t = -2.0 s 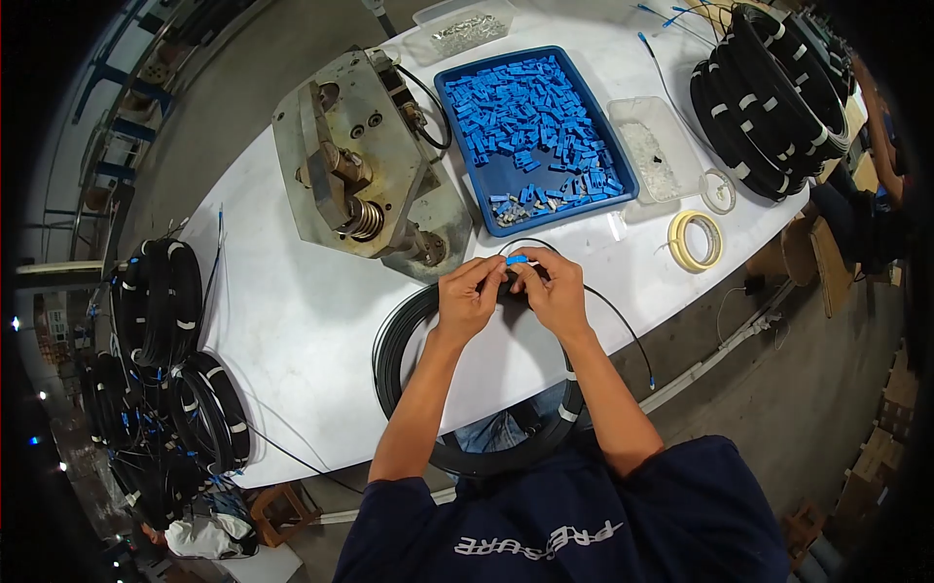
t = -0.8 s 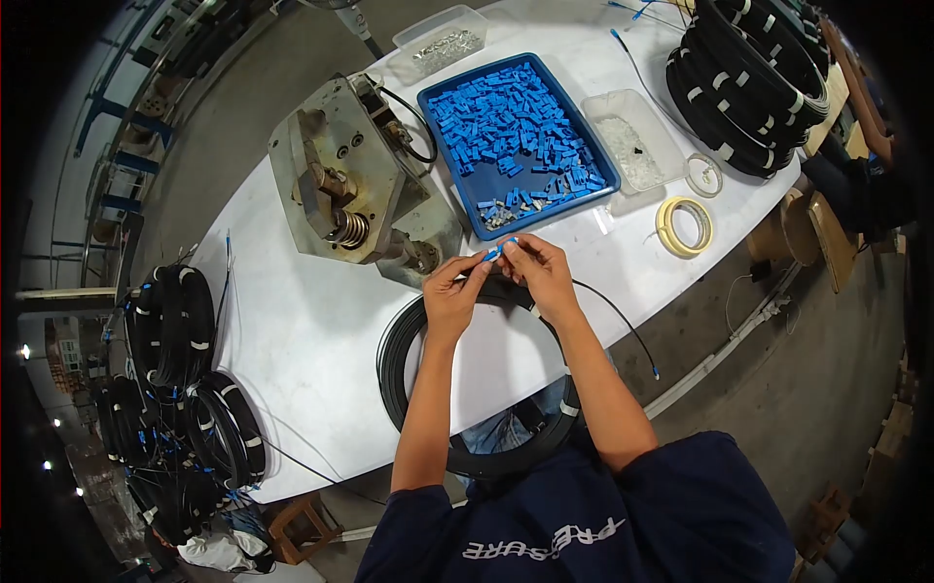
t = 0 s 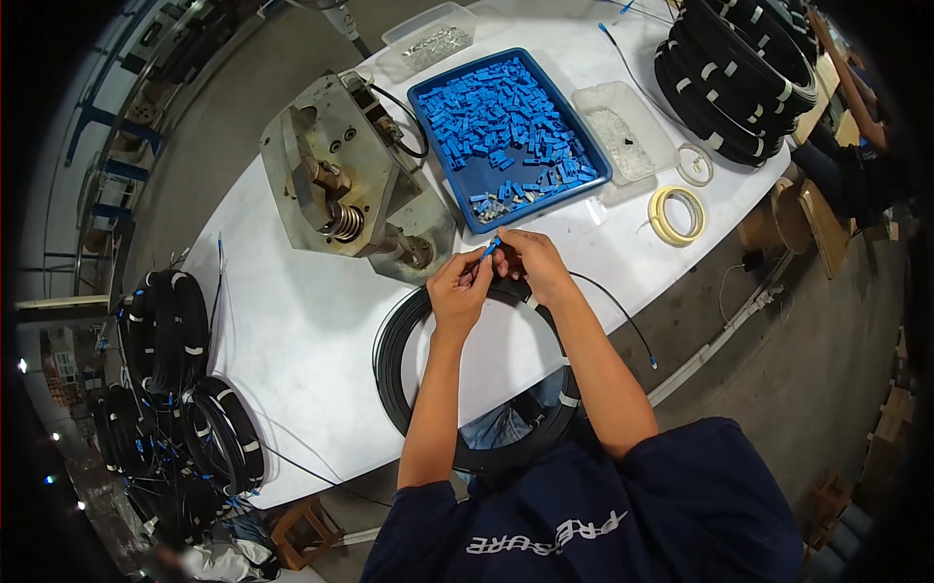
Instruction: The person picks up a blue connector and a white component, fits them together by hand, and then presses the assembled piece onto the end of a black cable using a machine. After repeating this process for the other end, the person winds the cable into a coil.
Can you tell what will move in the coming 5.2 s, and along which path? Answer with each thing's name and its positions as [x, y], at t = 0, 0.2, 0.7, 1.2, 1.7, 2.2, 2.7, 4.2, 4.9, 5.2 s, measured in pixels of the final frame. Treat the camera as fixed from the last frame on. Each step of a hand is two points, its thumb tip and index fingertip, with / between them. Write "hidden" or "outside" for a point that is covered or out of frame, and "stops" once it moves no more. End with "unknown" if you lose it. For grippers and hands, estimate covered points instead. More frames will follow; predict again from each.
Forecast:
blue plastic connector: [493, 245] [493, 246] [493, 243] [494, 243] [493, 241] [491, 240] [495, 241] [502, 238] [531, 232] [593, 208]
left hand: [485, 260]/[482, 250] [487, 259]/[485, 250] [488, 255]/[484, 248] [490, 250]/[487, 252] [493, 250]/[490, 249] [486, 250]/[480, 243] [491, 250]/[487, 248] [494, 248]/[491, 243] [518, 246]/[522, 228] [584, 219]/[592, 205]

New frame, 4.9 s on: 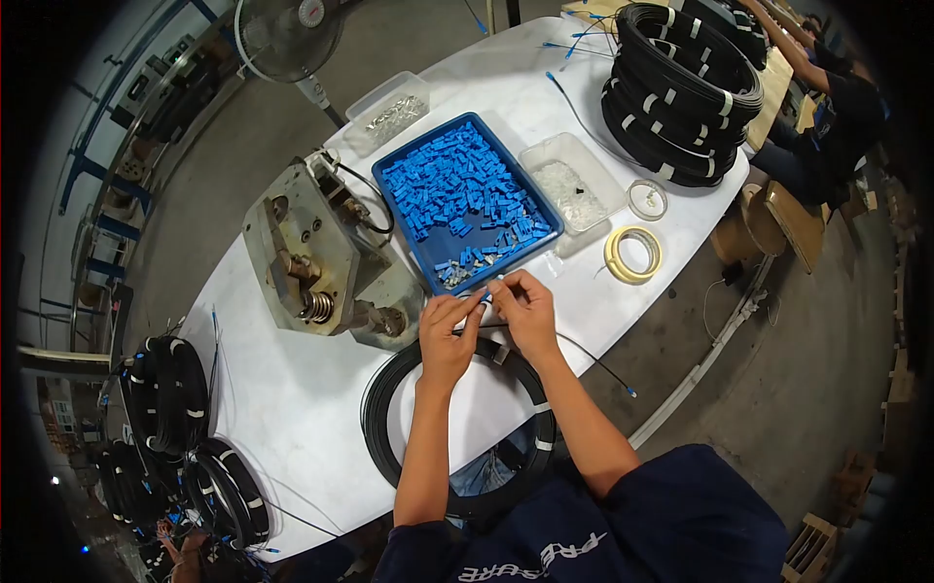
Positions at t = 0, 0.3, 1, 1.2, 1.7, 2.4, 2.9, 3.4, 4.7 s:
blue plastic connector: [486, 296] [534, 270] [581, 231] [571, 226] [574, 246] [565, 247] [562, 245] stops
small translucent white cap: hidden hidden hidden hidden hidden hidden [580, 198] [567, 219] [565, 229]
left hand: [476, 310]/[478, 293] [529, 280]/[535, 266] [561, 248]/[562, 233] [563, 232]/[567, 226] [570, 251]/[574, 241] [568, 251]/[568, 244] [564, 249]/[565, 243] [554, 243]/[561, 238] [552, 244]/[560, 240]
right hand: [488, 284]/[491, 296] [527, 275]/[536, 270] [568, 232]/[570, 252] [585, 232]/[581, 231] [586, 208]/[582, 203] [586, 221]/[582, 222] [584, 201]/[582, 198] [580, 213]/[571, 208] [569, 224]/[563, 221]

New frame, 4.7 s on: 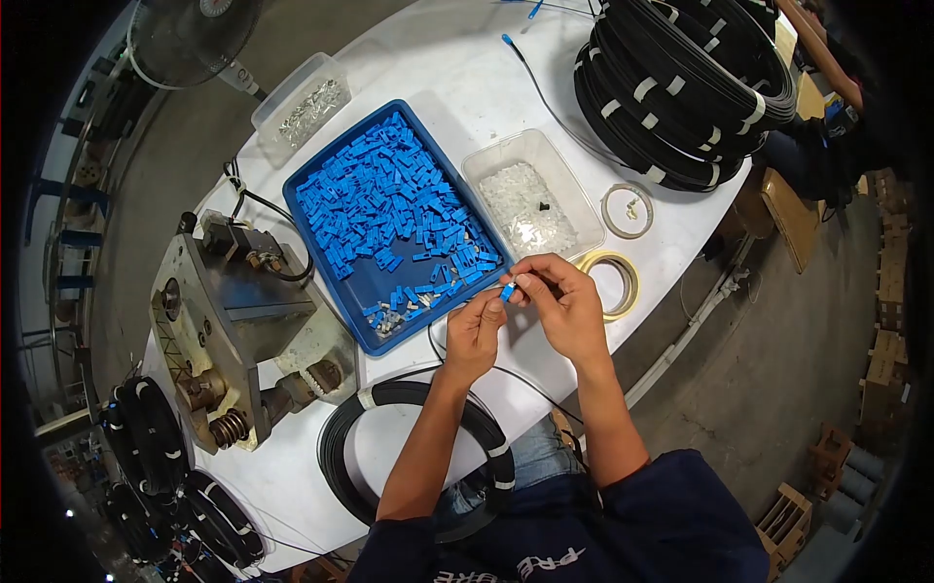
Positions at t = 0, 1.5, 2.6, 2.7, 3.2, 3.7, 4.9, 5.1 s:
blue plastic connector: [508, 291] [483, 284] [476, 288] [476, 287] [474, 289] [475, 289] [313, 441] [294, 454]
small translucent white cap: [514, 283] [486, 275] [477, 278] [477, 276] [476, 280] [478, 280] hidden hidden
left hand: [498, 299]/[510, 285] [461, 285]/[486, 301] [458, 291]/[479, 309] [459, 290]/[481, 309] [456, 291]/[480, 306] [459, 291]/[480, 307] [315, 425]/[342, 411] [296, 440]/[320, 429]
right hand: [520, 277]/[512, 270] [484, 303]/[487, 269] [482, 295]/[480, 282] [482, 296]/[479, 282] [480, 299]/[481, 275] [483, 298]/[484, 277] [443, 416]/[430, 380] [440, 420]/[418, 382]

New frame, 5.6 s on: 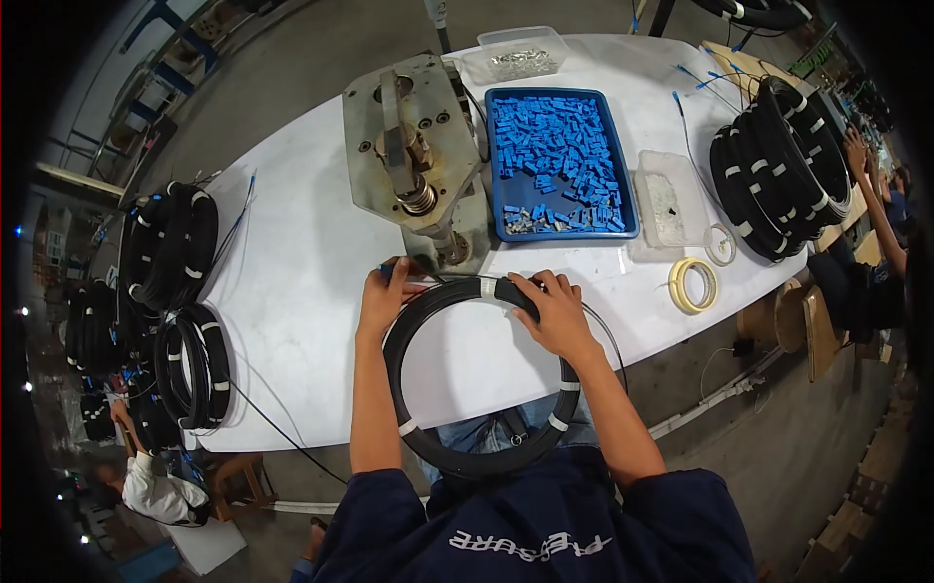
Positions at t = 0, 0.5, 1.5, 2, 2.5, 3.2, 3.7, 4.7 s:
coil of black cable with white tape bands: [482, 376] [477, 384] [450, 385] [445, 385] [443, 385] [463, 381] [475, 384] [459, 390]
blue plastic connector: [385, 271] [384, 289] hidden hidden [319, 331] [336, 395] stops
left hand: [405, 258]/[418, 270] [403, 279]/[395, 279] [386, 335]/[365, 323] [402, 326]/[367, 302] [405, 307]/[364, 263] [422, 318]/[401, 310] [423, 326]/[407, 313] [418, 328]/[408, 305]
right hand: [520, 316]/[514, 280] [514, 317]/[506, 288] [483, 320]/[488, 292] [486, 322]/[487, 290] [479, 315]/[469, 284] [499, 311]/[503, 280] [514, 291]/[527, 298] [499, 256]/[501, 257]

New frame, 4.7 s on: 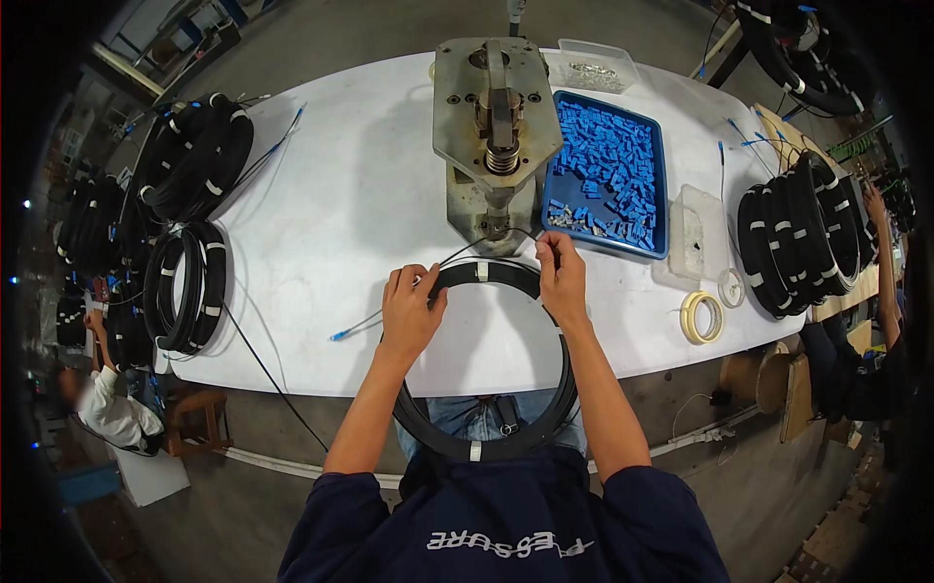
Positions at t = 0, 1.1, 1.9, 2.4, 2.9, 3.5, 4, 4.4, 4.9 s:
blue plastic connector: [340, 335] [343, 396] [287, 263] [278, 269] [280, 288] [261, 338] [259, 340] [261, 349] [260, 365]
left hand: [442, 293]/[439, 267] [422, 294]/[405, 276] [461, 277]/[447, 251] [437, 284]/[419, 263] [433, 293]/[411, 279] [450, 281]/[431, 238] [441, 287]/[429, 265] [475, 262]/[476, 247] [490, 245]/[488, 234]
right hand: [542, 241]/[542, 243] [509, 260]/[505, 249] [500, 279]/[511, 262] [481, 285]/[489, 256] [490, 280]/[508, 243] [493, 284]/[499, 256] [480, 279]/[492, 250] [501, 253]/[504, 242] [508, 245]/[512, 241]

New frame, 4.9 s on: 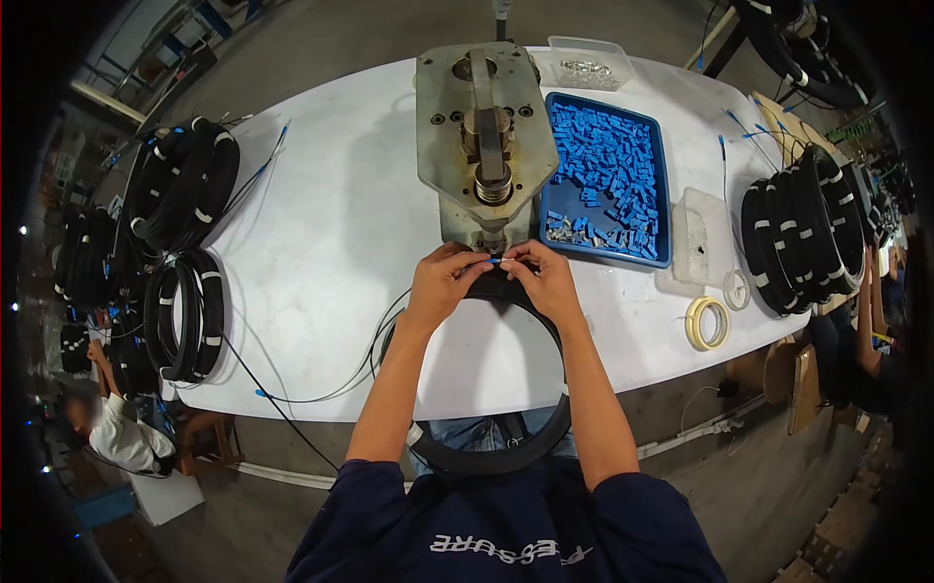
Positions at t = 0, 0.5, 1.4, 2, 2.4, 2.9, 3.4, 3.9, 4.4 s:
left hand: [486, 267]/[484, 255] [480, 258]/[477, 250] [477, 258]/[474, 251] stops
right hand: [505, 265]/[510, 260] [508, 248]/[508, 241] stops

